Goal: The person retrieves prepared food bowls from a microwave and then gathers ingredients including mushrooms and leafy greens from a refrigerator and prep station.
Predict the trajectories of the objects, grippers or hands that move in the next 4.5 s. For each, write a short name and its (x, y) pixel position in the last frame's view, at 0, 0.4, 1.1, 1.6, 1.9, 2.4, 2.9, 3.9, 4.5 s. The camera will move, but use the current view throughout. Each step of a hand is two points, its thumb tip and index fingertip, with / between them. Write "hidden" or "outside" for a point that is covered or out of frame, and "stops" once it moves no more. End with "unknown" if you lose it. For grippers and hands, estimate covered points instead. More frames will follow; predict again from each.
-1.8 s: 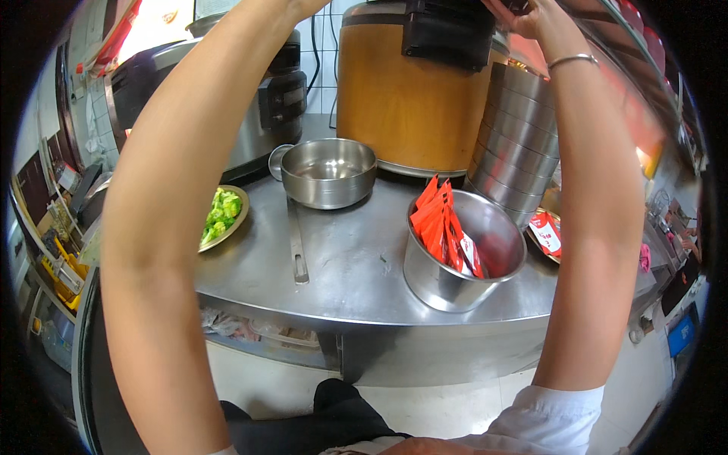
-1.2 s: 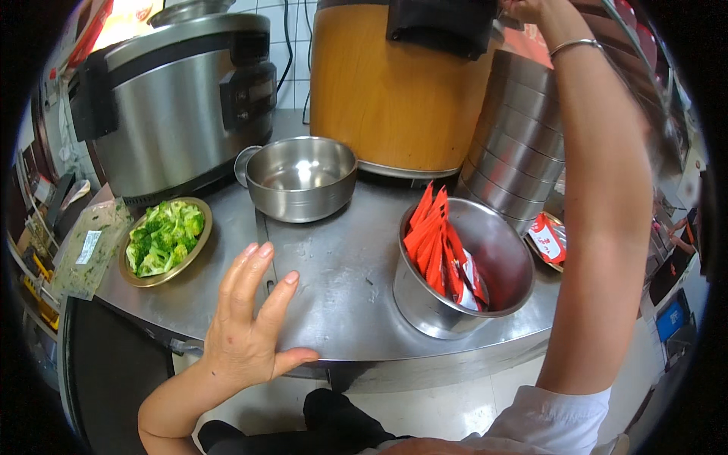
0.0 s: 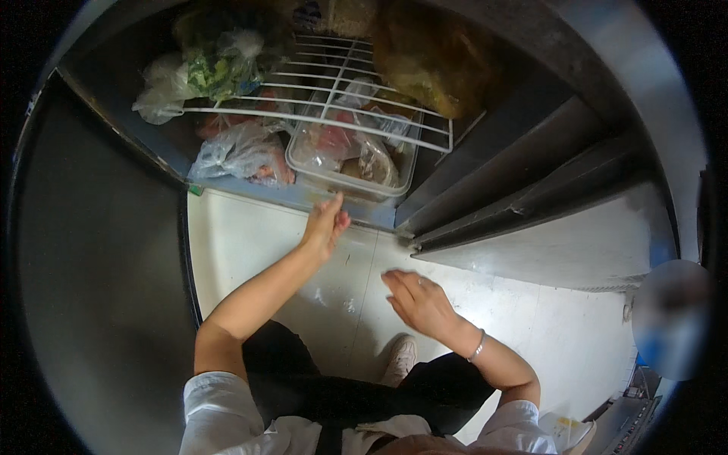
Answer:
clear plastic storage bin: (355, 148) (361, 145) (314, 234) (305, 226) (294, 232) (296, 233) (303, 229) (319, 223) (320, 220)
clear bag with pink contents: (330, 141) (330, 141) (330, 141) (330, 141) (296, 253) (282, 267) (273, 250) stops
small clear bag of dark food: (375, 163) (375, 163) (375, 163) (375, 163) (375, 163) (375, 163) (348, 282) (307, 266) (307, 266)
orange and white pouch: (375, 114) (375, 114) (375, 114) (375, 114) (375, 114) (375, 114) (375, 114) (332, 196) (302, 226)
left hand: (338, 198)/(338, 204) (345, 161)/(344, 166) (302, 287)/(302, 291) (314, 322)/(316, 319) (317, 320)/(317, 313) (319, 318)/(318, 315) (312, 321)/(311, 312) (303, 327)/(305, 319) (306, 326)/(308, 320)
right hand: (394, 297)/(389, 277) (364, 306)/(354, 289) (380, 266)/(384, 241) (334, 286)/(309, 244) (314, 241)/(299, 232) (291, 257)/(269, 250) (362, 267)/(361, 246) (363, 220)/(374, 197) (346, 272)/(344, 262)

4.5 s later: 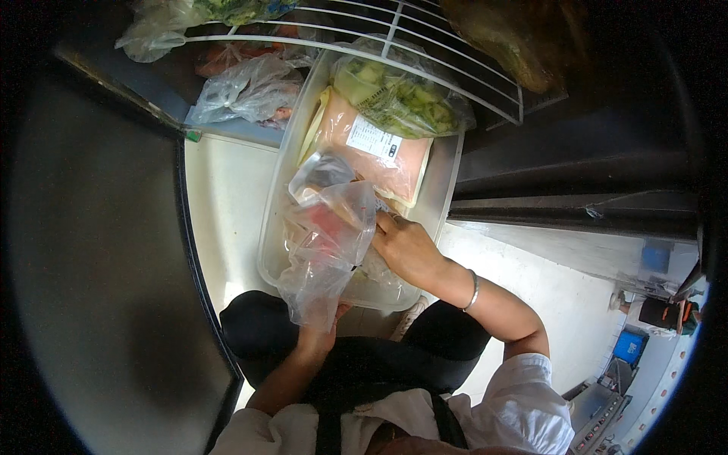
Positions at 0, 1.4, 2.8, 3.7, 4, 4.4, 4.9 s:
clear bag of chopped greens: (400, 98) (371, 177) (351, 252) (361, 269) stops
flat pink pouch with white label: (371, 146) (371, 146) (371, 146) (395, 133) (378, 138) (421, 193) (491, 267)
left hand: (327, 293)/(328, 284) (326, 290)/(324, 278) (326, 291)/(320, 280) (327, 306)/(335, 300) (333, 299)/(332, 290) (329, 296)/(329, 287) (327, 280)/(326, 269)
right hand: (381, 238)/(380, 227) (402, 203)/(407, 200) (356, 321)/(355, 313) (331, 118)/(329, 118) (370, 101)/(369, 99) (491, 162)/(486, 157) (615, 328)/(627, 308)

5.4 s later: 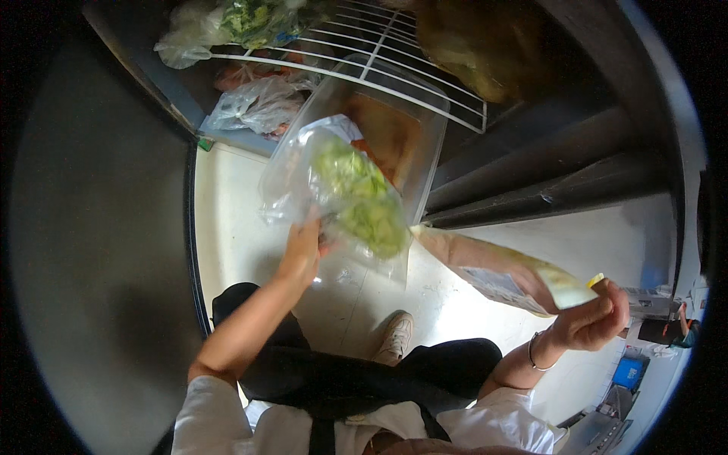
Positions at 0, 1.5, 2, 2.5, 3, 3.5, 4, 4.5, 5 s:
clear plastic storage bin: (358, 148) (360, 108) (360, 108) (360, 108) (360, 108) hidden hidden hidden hidden
clear bag of chopped greens: (357, 199) (385, 199) (377, 252) (377, 237) (363, 264) (391, 354) (557, 448) hidden hidden
flat pink pouch with white label: (506, 273) (364, 250) (377, 283) (382, 268) (373, 288) (403, 429) hidden hidden hidden
steel refrigerator door: (105, 245) (105, 245) (105, 245) (105, 245) (105, 245) (105, 245) (201, 293) (227, 127) hidden
left hand: (317, 207)/(326, 211) (198, 167)/(234, 165) (337, 143)/(359, 162) (360, 160)/(364, 166) outside unknown
right hand: (606, 305)/(615, 289) (412, 217)/(410, 211) (403, 267)/(407, 262) (395, 250)/(404, 247) (376, 270)/(376, 268) (443, 402)/(445, 401) unknown

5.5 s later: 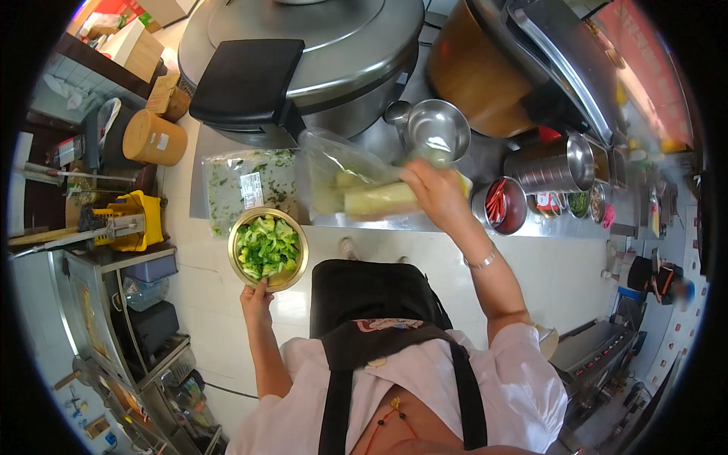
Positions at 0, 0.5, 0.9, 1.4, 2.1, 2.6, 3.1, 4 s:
gold plate of broccoli: (267, 248) (306, 237) (302, 232) (337, 230) (402, 235) (411, 230) (532, 246) (621, 258)
clear bag of chopped greens: (347, 176) (360, 148) stops
flat pink pouch with white label: (392, 199) (386, 171) (407, 202) (396, 207) (410, 181) (438, 175) stops
left hand: (265, 277)/(265, 278) (293, 266)/(294, 266) (285, 263)/(287, 262) (304, 260)/(306, 256) (357, 247)/(360, 245) (370, 244)/(369, 244) (479, 247)/(477, 243) (596, 239)/(593, 237)
right hand: (404, 174)/(412, 173) (387, 122)/(396, 123) (469, 189)/(455, 184) (465, 195)/(452, 186) (472, 140)/(463, 138) (467, 181)/(471, 170) (506, 273)/(500, 266) (602, 274)/(600, 270)

